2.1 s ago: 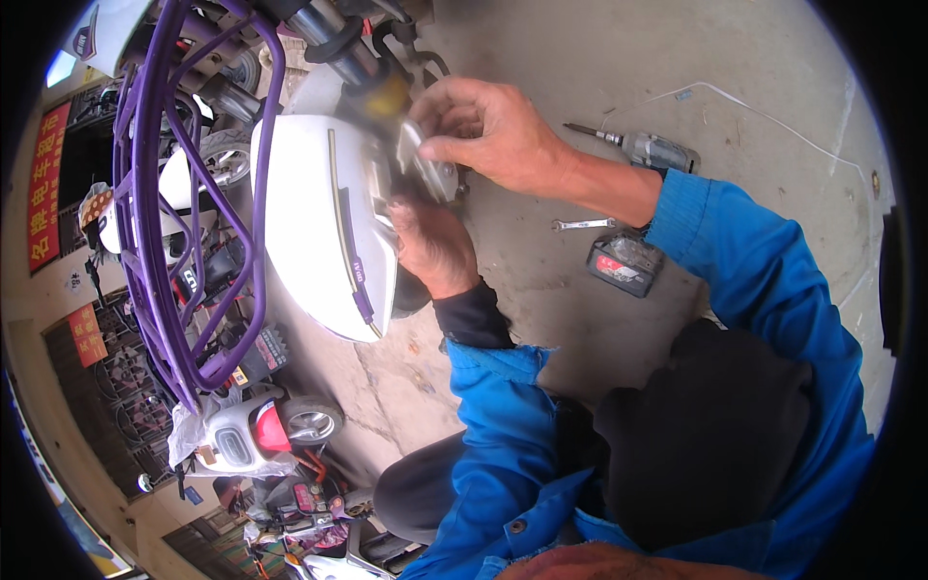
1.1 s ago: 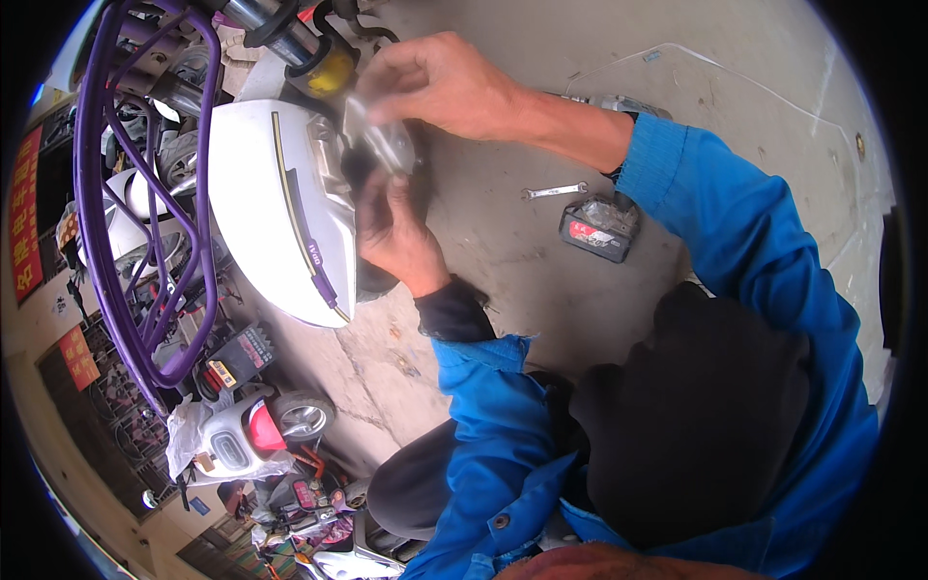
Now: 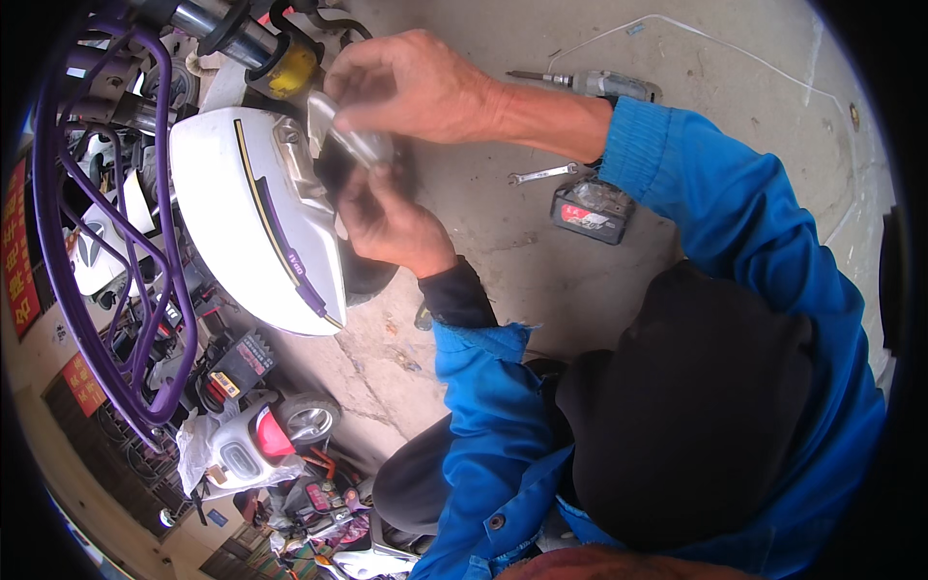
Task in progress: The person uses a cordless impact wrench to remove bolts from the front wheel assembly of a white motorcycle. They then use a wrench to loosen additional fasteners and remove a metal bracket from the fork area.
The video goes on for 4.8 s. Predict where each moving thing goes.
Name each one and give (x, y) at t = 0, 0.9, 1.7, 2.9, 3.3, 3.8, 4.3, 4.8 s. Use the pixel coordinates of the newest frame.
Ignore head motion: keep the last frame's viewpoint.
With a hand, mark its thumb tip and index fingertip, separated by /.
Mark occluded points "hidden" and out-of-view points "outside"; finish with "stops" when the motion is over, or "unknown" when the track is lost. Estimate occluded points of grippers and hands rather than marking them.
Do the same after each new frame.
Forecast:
blue-grey cordless impact wrench: (613, 91) (613, 91) (613, 91) (613, 91) (613, 91) (616, 138) (578, 164) (565, 163)
right hand: (342, 128)/(340, 101) (339, 128)/(336, 101) (337, 129)/(334, 104) (424, 165)/(443, 148) (636, 167)/(654, 161) (611, 131)/(604, 153) (558, 166)/(550, 180) (551, 166)/(541, 180)

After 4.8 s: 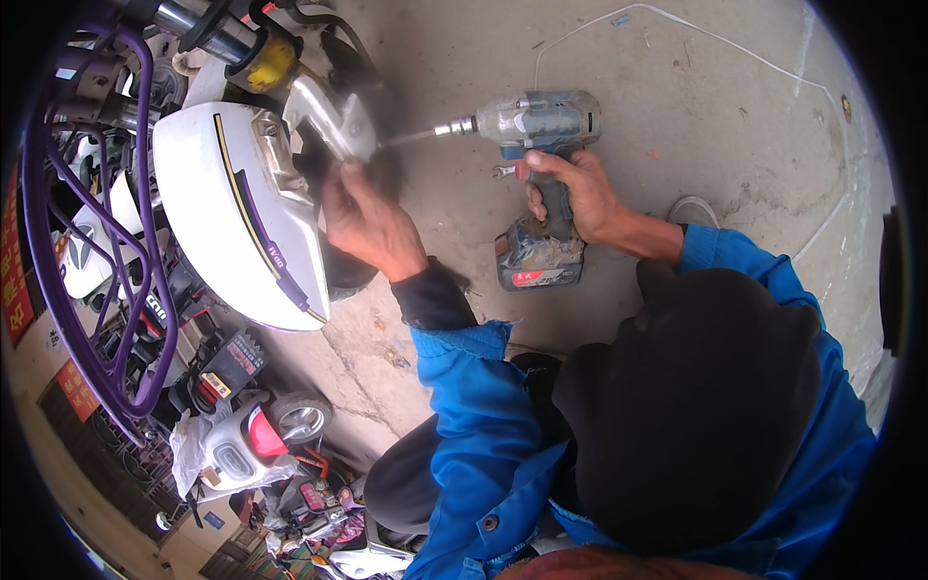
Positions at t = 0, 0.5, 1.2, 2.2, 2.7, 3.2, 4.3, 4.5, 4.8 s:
blue-grey cordless impact wrench: (542, 149) (533, 178) (534, 174) (609, 166) (614, 167) (623, 206) stops
left hand: (348, 162)/(345, 157) (345, 162)/(347, 156) (346, 161)/(347, 156) (352, 147)/(337, 146) (343, 143)/(339, 142) (347, 149)/(342, 147) (347, 153)/(327, 158) (351, 152)/(318, 154) (350, 153)/(319, 166)
right hand: (533, 156)/(524, 171) (517, 214)/(511, 196) (514, 213)/(515, 211) (587, 172)/(578, 177) (609, 186)/(611, 185) (469, 128)/(456, 97) (375, 124)/(364, 115) (367, 128)/(356, 120) (367, 131)/(354, 123)

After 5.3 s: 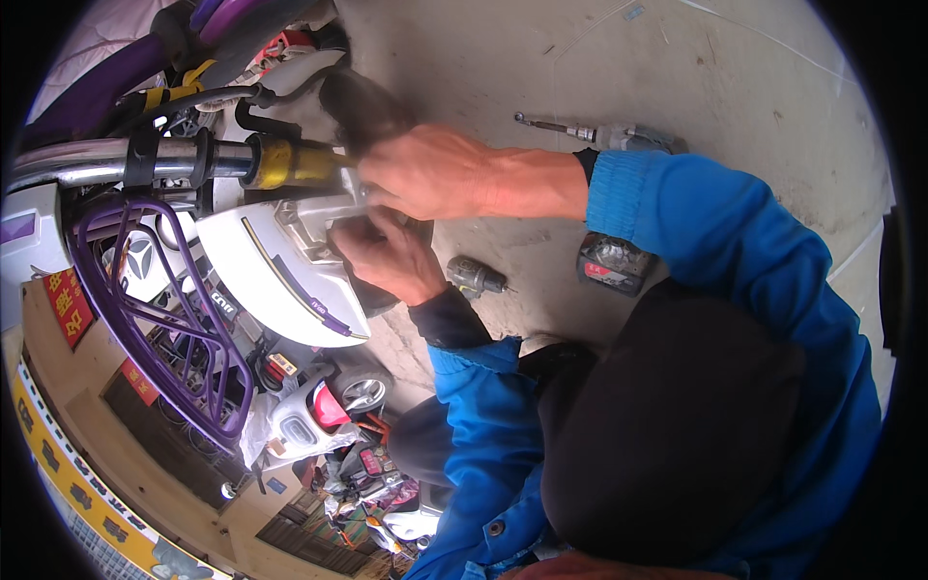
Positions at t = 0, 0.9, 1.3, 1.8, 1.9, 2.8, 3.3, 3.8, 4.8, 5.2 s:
blue-grey cordless impact wrench: (635, 144) (634, 176) (647, 167) (621, 171) (643, 163) (604, 198) (552, 198) (552, 183) (542, 186) (544, 187)
silver metal bracket: (332, 203) (330, 209) (336, 207) (331, 228) (345, 204) (340, 205) (340, 205) (349, 195) (339, 206) (337, 207)
left hand: (371, 201)/(350, 211) (361, 195)/(361, 200) (369, 195)/(370, 194) (383, 206)/(365, 209) (392, 207)/(377, 210) (457, 178)/(477, 159) (386, 218)/(378, 220) (371, 193)/(356, 192) (367, 201)/(359, 198) (367, 201)/(359, 198)
right hand: (380, 201)/(386, 178) (653, 174)/(670, 158) (658, 189)/(664, 184) (629, 170)/(630, 173) (634, 166)/(637, 170) (591, 227)/(586, 214) (531, 236)/(542, 243) (532, 222)/(539, 225) (519, 225)/(516, 218) (520, 223)/(518, 218)

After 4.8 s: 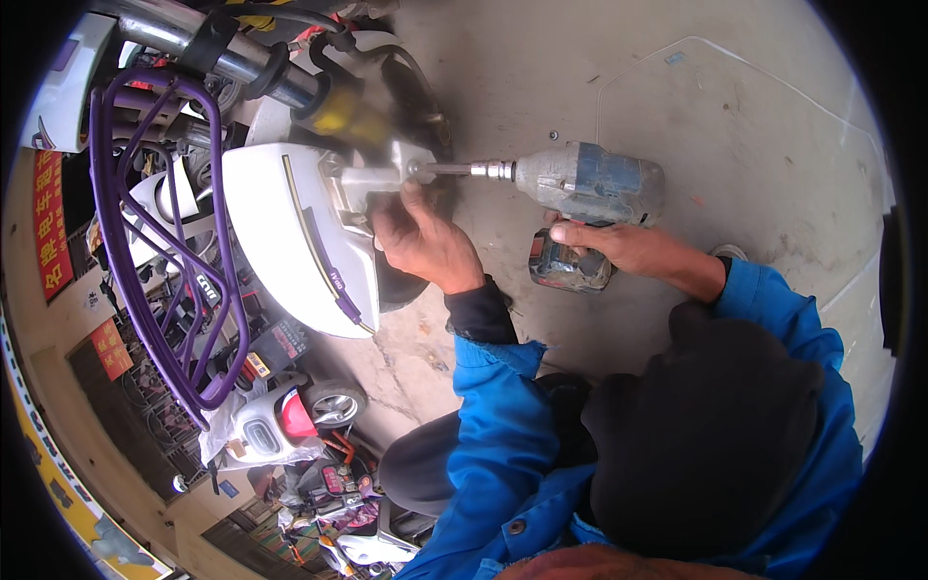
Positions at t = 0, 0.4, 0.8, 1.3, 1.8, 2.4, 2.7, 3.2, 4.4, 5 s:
silver metal bracket: (384, 174) (385, 172) (386, 172) (387, 172) (389, 173) (387, 173) (386, 173) (384, 171) (363, 170) (368, 166)
left hand: (409, 180)/(397, 178) (410, 179)/(398, 178) (410, 180)/(398, 178) (408, 182)/(397, 178) (411, 182)/(395, 176) (408, 180)/(394, 175) (407, 182)/(394, 177) (405, 189)/(387, 190) (385, 153)/(371, 151) (380, 159)/(377, 151)
right hand: (557, 230)/(550, 227) (558, 228)/(554, 227) (557, 242)/(555, 224) (561, 238)/(557, 211) (565, 236)/(560, 201) (567, 228)/(556, 188) (568, 228)/(557, 191) (567, 219)/(557, 189) (556, 228)/(554, 200) (555, 235)/(557, 215)

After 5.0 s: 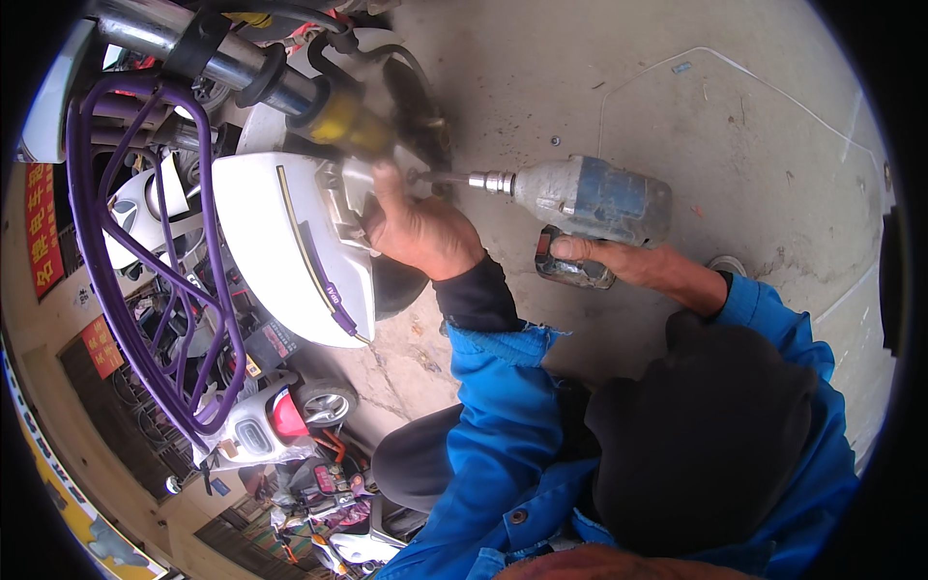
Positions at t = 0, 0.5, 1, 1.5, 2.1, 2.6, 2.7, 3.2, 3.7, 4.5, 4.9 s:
blue-grey cordless impact wrench: (590, 207) (578, 211) (592, 207) (592, 206) (596, 207) (595, 206) (596, 206) (596, 200) (590, 196) (586, 192) (589, 185)
left hand: (377, 168)/(373, 158) (369, 180)/(363, 168) (379, 184)/(372, 161) stops
right hand: (556, 248)/(557, 226) (543, 245)/(546, 252) (556, 241)/(552, 250) (559, 247)/(559, 240) (556, 237)/(555, 230) (558, 241)/(557, 238) (559, 241)/(559, 239) (558, 234)/(557, 226) (556, 228)/(554, 216) (559, 226)/(559, 210) (562, 223)/(558, 198)

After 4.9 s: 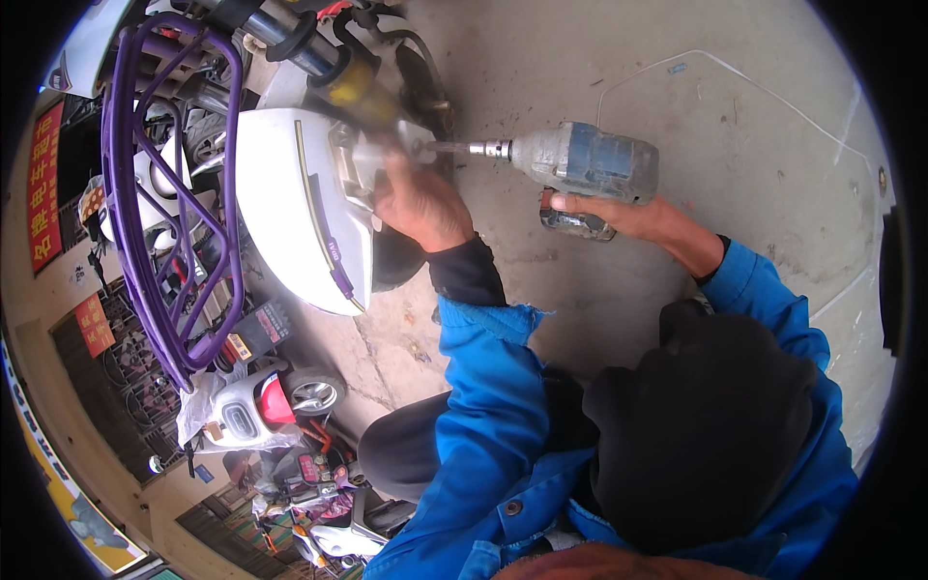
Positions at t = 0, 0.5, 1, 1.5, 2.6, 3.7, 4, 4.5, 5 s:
blue-grey cordless impact wrench: (584, 170) (586, 174) (580, 172) (586, 164) (572, 164) (631, 198) (659, 203) (638, 231) (638, 231)
silver metal bracket: (386, 146) (384, 154) (389, 152) (400, 149) (406, 144) (380, 172) (403, 144) stops
left hand: (390, 151)/(386, 134) (385, 155)/(382, 136) (389, 157)/(370, 137) (395, 157)/(374, 133) (383, 168)/(369, 139) (416, 179)/(416, 158) (457, 158)/(456, 146) (457, 237)/(457, 240) (426, 259)/(390, 270)
right hand: (558, 203)/(555, 181) (556, 205)/(554, 183) (555, 205)/(551, 180) (558, 203)/(556, 190) (565, 203)/(553, 164) (617, 202)/(615, 208) (645, 207)/(643, 209) (547, 159)/(558, 126) (433, 128)/(458, 101)

